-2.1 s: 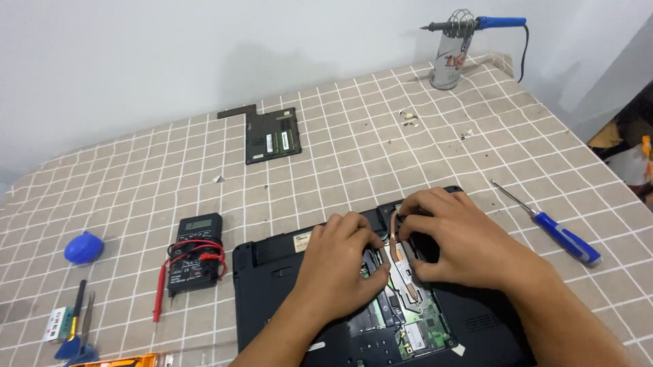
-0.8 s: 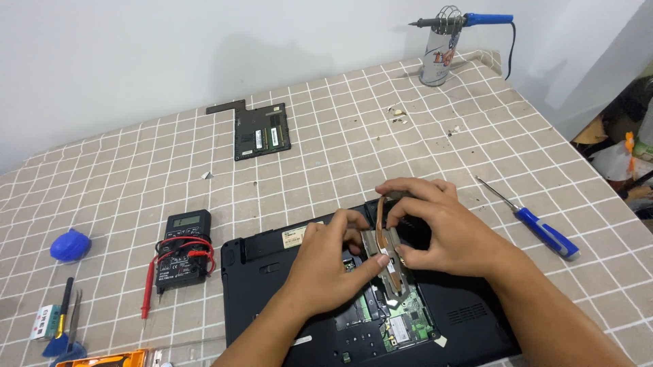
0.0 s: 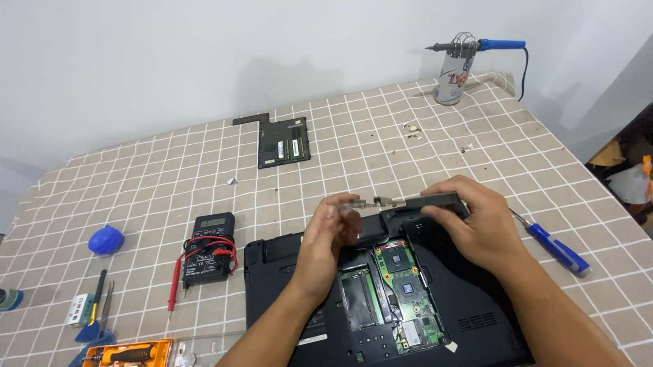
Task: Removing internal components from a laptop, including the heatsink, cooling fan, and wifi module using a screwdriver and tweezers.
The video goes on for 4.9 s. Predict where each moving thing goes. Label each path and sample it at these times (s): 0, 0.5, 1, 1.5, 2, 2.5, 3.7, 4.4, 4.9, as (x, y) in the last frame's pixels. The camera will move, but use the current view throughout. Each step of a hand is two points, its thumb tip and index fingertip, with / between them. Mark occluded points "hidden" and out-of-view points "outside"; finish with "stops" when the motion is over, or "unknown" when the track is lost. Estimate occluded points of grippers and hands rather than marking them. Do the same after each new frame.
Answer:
heatsink with copper pipe: (388, 202) (372, 214) (381, 212) (366, 216) (375, 217) (389, 200) (404, 197) (392, 215) (283, 131)
left hand: (330, 210)/(353, 201) (341, 211)/(358, 216) (353, 221)/(366, 216) (367, 230)/(359, 213) (361, 227)/(356, 220) (358, 220)/(323, 182) (358, 235)/(355, 197) (318, 216)/(343, 210) (281, 176)/(277, 158)
right hand: (421, 205)/(423, 192) (425, 206)/(425, 222) (436, 197)/(431, 191) (436, 210)/(446, 193) (436, 210)/(440, 181) (430, 232)/(445, 210) (448, 189)/(441, 180) (447, 198)/(445, 185) (433, 207)/(444, 162)

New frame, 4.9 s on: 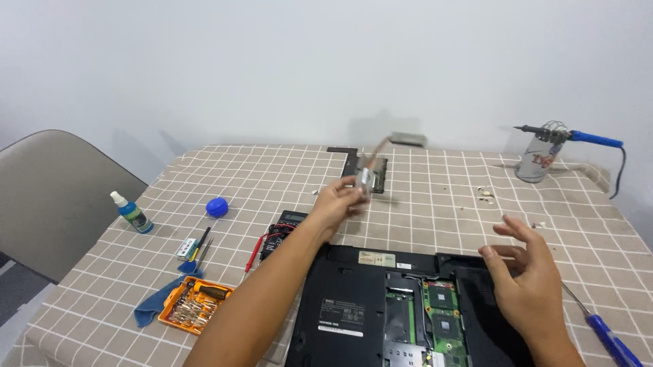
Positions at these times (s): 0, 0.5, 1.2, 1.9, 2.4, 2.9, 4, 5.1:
heatsink with copper pipe: (375, 161) (355, 162) (351, 166) (352, 168) (354, 172) (357, 176) stops
black Dell laptop: (410, 318) (410, 318) (410, 318) (410, 318) (410, 318) (410, 318) (410, 318) (423, 312)
left hand: (362, 195)/(362, 181) (345, 175)/(345, 171) (352, 180)/(342, 176) (353, 184)/(342, 175) (365, 166)/(364, 160) (370, 249)/(369, 230) (342, 240)/(337, 254) (336, 241)/(321, 223)
right hand: (486, 252)/(505, 217) (473, 259)/(479, 234) (468, 265)/(470, 246) (465, 267)/(465, 251) (474, 256)/(477, 237) (492, 250)/(496, 239) (530, 244)/(523, 255) (514, 251)/(540, 262)

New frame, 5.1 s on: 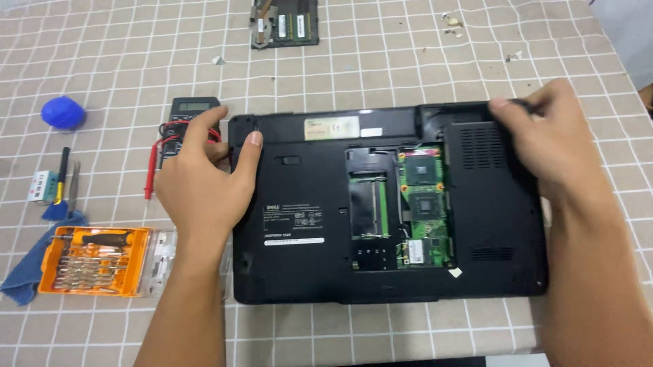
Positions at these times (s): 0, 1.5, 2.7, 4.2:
black Dell laptop: (388, 204) (393, 194) (382, 190) (382, 190)
blue-handled screwdriver: (602, 187) (602, 187) (626, 90) (476, 192)
left hand: (254, 136)/(224, 112) (317, 172)/(303, 134) (368, 216)/(379, 182) (399, 220)/(404, 211)
right hand: (496, 101)/(525, 109) (516, 81)/(513, 85) outside (516, 221)/(525, 163)

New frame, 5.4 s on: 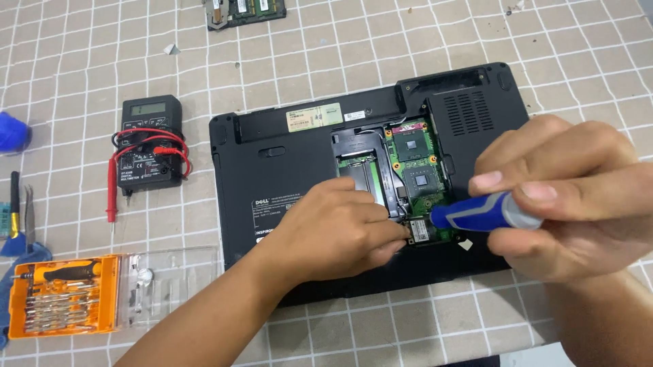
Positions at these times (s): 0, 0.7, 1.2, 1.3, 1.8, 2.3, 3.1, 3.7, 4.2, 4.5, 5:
blue-handled screwdriver: (471, 214) (473, 197) (476, 175) (473, 183) (472, 174) (477, 167) (474, 193) (477, 202) (481, 190) (485, 191) (488, 186)
left hand: (399, 239)/(395, 238) (402, 241)/(401, 234) (397, 230)/(384, 238) (398, 226)/(386, 232) (403, 230)/(385, 234) (402, 215)/(374, 241) (406, 232)/(380, 239) stops
right hand: (500, 240)/(533, 196) (516, 200)/(498, 161) (535, 172)/(538, 124) (516, 157)/(520, 148) (503, 159)/(530, 123) (557, 165)/(543, 111) (509, 194)/(527, 161) (496, 238)/(530, 171) (541, 186)/(544, 141) (545, 182)/(546, 146) (505, 180)/(584, 143)

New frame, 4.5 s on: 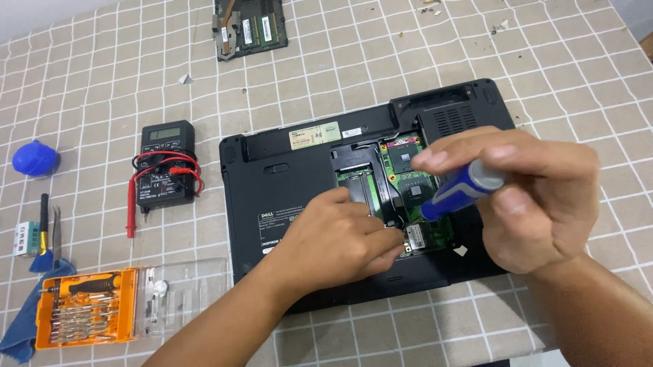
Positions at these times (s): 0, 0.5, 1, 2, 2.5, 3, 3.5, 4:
blue-handled screwdriver: (452, 196) (453, 191) (447, 195) (452, 173) (469, 166) (471, 169) (412, 192) (409, 200)
right hand: (507, 187)/(502, 155) (474, 186)/(528, 152) (496, 177)/(476, 162) (486, 164)/(493, 129) (506, 153)/(519, 112) (400, 196)/(460, 170) (414, 228)/(421, 226) (416, 229)/(432, 231)

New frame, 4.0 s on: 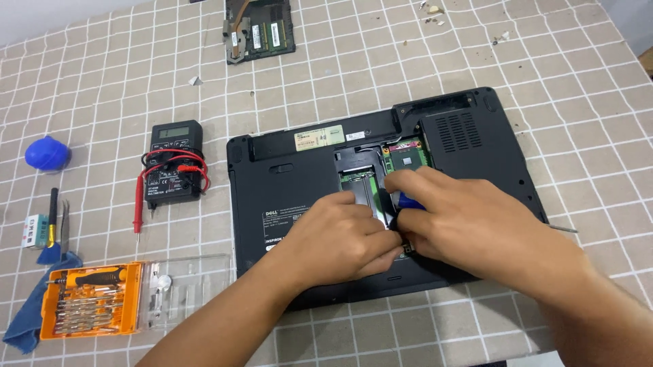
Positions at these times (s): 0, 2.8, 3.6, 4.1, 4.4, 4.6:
blue-handled screwdriver: (410, 201) (9, 295) (554, 71) (530, 108) (532, 122) (537, 144)
right hand: (416, 229)/(432, 231) (141, 270)/(114, 273) (539, 71)/(532, 49) (512, 107)/(515, 98) (469, 159)/(447, 159) (419, 238)/(400, 252)

